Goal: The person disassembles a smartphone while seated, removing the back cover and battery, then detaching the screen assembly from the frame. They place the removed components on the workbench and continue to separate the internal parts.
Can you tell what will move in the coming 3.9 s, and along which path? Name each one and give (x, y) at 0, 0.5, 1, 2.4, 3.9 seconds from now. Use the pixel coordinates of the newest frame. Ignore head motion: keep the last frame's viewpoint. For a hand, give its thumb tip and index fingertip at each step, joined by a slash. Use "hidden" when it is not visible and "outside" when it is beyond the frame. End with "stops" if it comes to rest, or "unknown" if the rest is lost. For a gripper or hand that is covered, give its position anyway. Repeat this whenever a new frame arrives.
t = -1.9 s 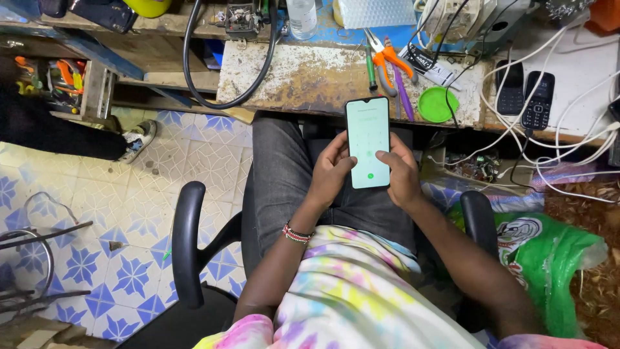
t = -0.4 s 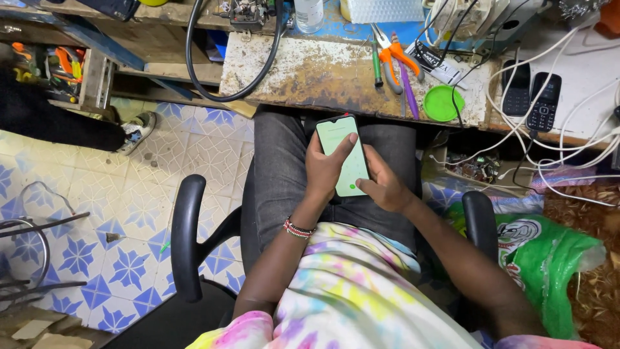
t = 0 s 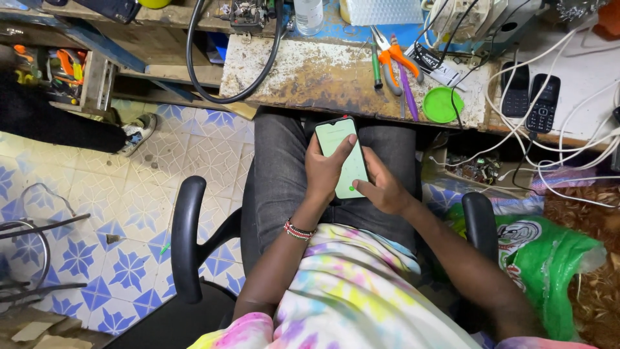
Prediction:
smartphone with open back: (342, 157) (342, 157) (342, 158) (370, 150) (368, 144)
left hand: (354, 140)/(340, 128) (350, 138)/(341, 129) (351, 140)/(339, 127) (359, 153)/(359, 117) (360, 159)/(355, 119)
right hand: (355, 178)/(347, 144) (353, 178)/(345, 146) (353, 177)/(346, 145) (382, 140)/(370, 144) (371, 158)/(371, 129)

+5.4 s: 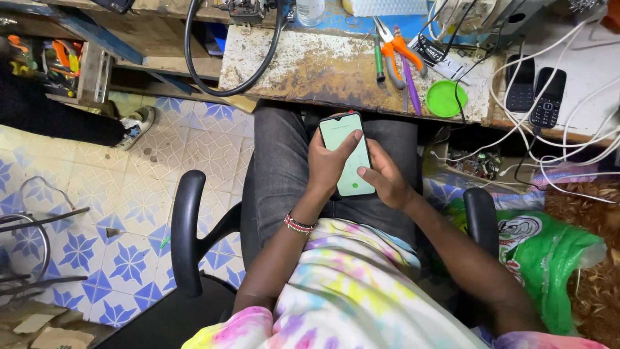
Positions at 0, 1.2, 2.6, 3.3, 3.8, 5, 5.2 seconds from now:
smartphone with open back: (348, 154) (350, 147) (313, 145) (316, 147) (321, 148) (327, 140) (325, 141)
phone battery: hidden hidden (319, 158) (322, 159) (327, 160) (332, 151) (330, 153)
left hand: (365, 131)/(349, 127) (349, 130)/(341, 120) (268, 127)/(344, 110) (274, 128)/(348, 112) (278, 129)/(352, 114) (358, 152)/(338, 141) (356, 148)/(339, 143)
right hand: (358, 166)/(349, 136) (355, 171)/(360, 138) (351, 178)/(338, 178) (353, 171)/(343, 179) (352, 172)/(344, 178) (365, 164)/(357, 166) (361, 165)/(354, 167)

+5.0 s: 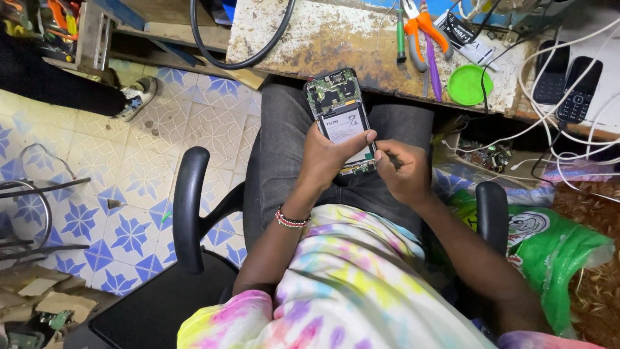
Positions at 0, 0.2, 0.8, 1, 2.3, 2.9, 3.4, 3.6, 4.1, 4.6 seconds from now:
smartphone with open back: (341, 122) (340, 123) (335, 126) (335, 126) (326, 108) (309, 130) (289, 141) (289, 148) (305, 99) (299, 91)
phone battery: (346, 135) (345, 136) (342, 142) (342, 142) (323, 114) (304, 131) (284, 153) (283, 159) (296, 100) (295, 100)
left hand: (374, 137)/(353, 124) (373, 133)/(354, 126) (363, 120)/(355, 124) (363, 120)/(355, 123) (336, 94)/(350, 97) (305, 127)/(330, 120) (289, 145)/(311, 138) (288, 149)/(306, 143) (304, 89)/(321, 90) (303, 83)/(317, 88)
right hand: (380, 150)/(371, 152) (377, 151)/(368, 152) (371, 153)/(363, 153) (370, 151)/(360, 152) (337, 139)/(329, 145) (322, 163)/(318, 172) (306, 175)/(301, 186) (309, 184)/(306, 194) (318, 136)/(309, 137) (303, 125)/(298, 134)

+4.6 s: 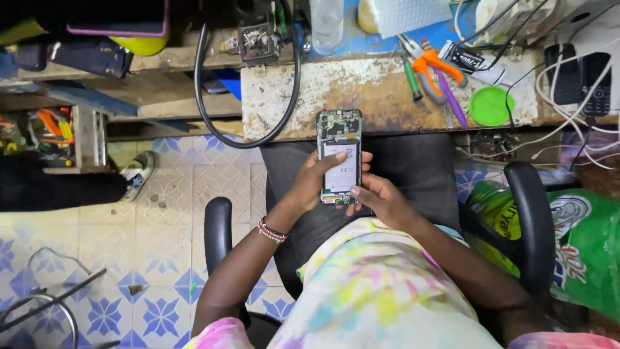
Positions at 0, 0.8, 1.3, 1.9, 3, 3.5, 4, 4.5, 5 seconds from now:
smartphone with open back: (339, 157) (309, 131) (319, 146) stops
phone battery: (340, 169) (309, 142) (319, 159) (315, 161) (313, 161) (317, 163) (320, 163) (317, 160) (316, 159)
left hand: (346, 152)/(358, 151) (277, 117)/(328, 123) (278, 138)/(322, 140) (276, 139)/(320, 142) (275, 138)/(316, 142) (278, 141)/(318, 143) (278, 145)/(312, 144) (282, 142)/(320, 136) (282, 140)/(322, 137)
right hand: (351, 188)/(344, 196) (343, 160)/(336, 163) (347, 167)/(342, 168) (358, 157)/(363, 170) (358, 157)/(358, 171) (347, 165)/(339, 165) (337, 166)/(334, 164) (335, 164)/(332, 162) (338, 161)/(337, 163)

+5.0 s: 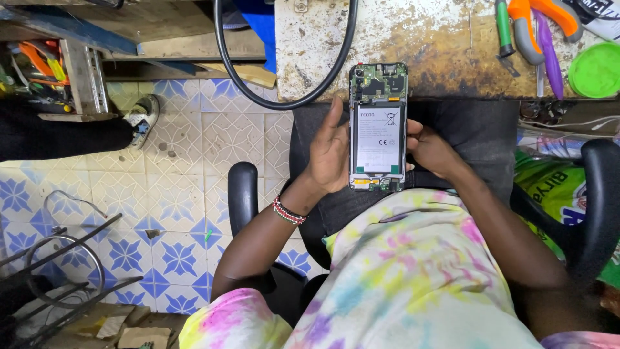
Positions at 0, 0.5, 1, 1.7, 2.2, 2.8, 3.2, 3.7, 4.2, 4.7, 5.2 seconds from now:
smartphone with open back: (379, 127) (376, 124) (377, 123) (383, 134) (389, 150) (389, 148) (391, 150) (389, 146) (359, 120) (361, 122) (353, 124)
phone battery: (379, 140) (375, 139) (375, 140) (378, 147) (384, 164) (383, 160) (384, 163) (382, 159) (362, 134) (362, 136) (357, 133)
left hand: (337, 113)/(388, 111) (335, 105)/(385, 109) (339, 103)/(402, 117) (351, 113)/(379, 114) (378, 132)/(410, 132) (367, 120)/(385, 116) (373, 122)/(407, 139) (365, 122)/(397, 140) (322, 88)/(375, 85) (334, 101)/(385, 99) (324, 102)/(381, 107)
right hand: (390, 134)/(387, 135) (387, 134)/(383, 136) (411, 129)/(406, 132) (392, 118)/(388, 109) (400, 130)/(404, 122) (399, 134)/(402, 126) (409, 130)/(409, 120) (397, 139)/(399, 127) (356, 172)/(366, 131) (359, 165)/(365, 135) (360, 164)/(358, 154)

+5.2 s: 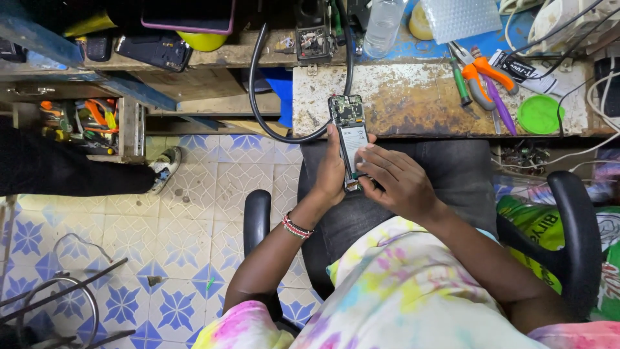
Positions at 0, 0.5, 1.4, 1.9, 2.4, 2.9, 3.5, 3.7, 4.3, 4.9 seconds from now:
smartphone with open back: (352, 143) (363, 150) (361, 146) (377, 161) (382, 165) (380, 162) (353, 143) (337, 135) (321, 125) (294, 115)
phone battery: (355, 150) (395, 141) (413, 109) (413, 109) (413, 109) (413, 109) (413, 109) (413, 109) (413, 114) (466, 121)
bubble wrap pouch: (462, 17) (462, 17) (462, 17) (462, 17) (462, 17) (462, 17) (464, 12) (462, 20) (394, 98) (466, 46)
left hand: (329, 127)/(373, 135) (342, 129)/(381, 144) (331, 126)/(386, 138) (359, 147)/(392, 158) (372, 151)/(396, 171) (366, 147)/(395, 166) (330, 123)/(376, 132) (311, 116)/(362, 123) (295, 113)/(341, 109) (267, 109)/(303, 92)
right hand: (358, 173)/(355, 163) (417, 147)/(412, 134) (436, 126)/(448, 103) (403, 147)/(403, 139) (400, 150)/(402, 144) (399, 150)/(403, 148) (427, 44)/(446, 25) (465, 54)/(462, 37) (419, 140)/(422, 110) (489, 130)/(485, 128)

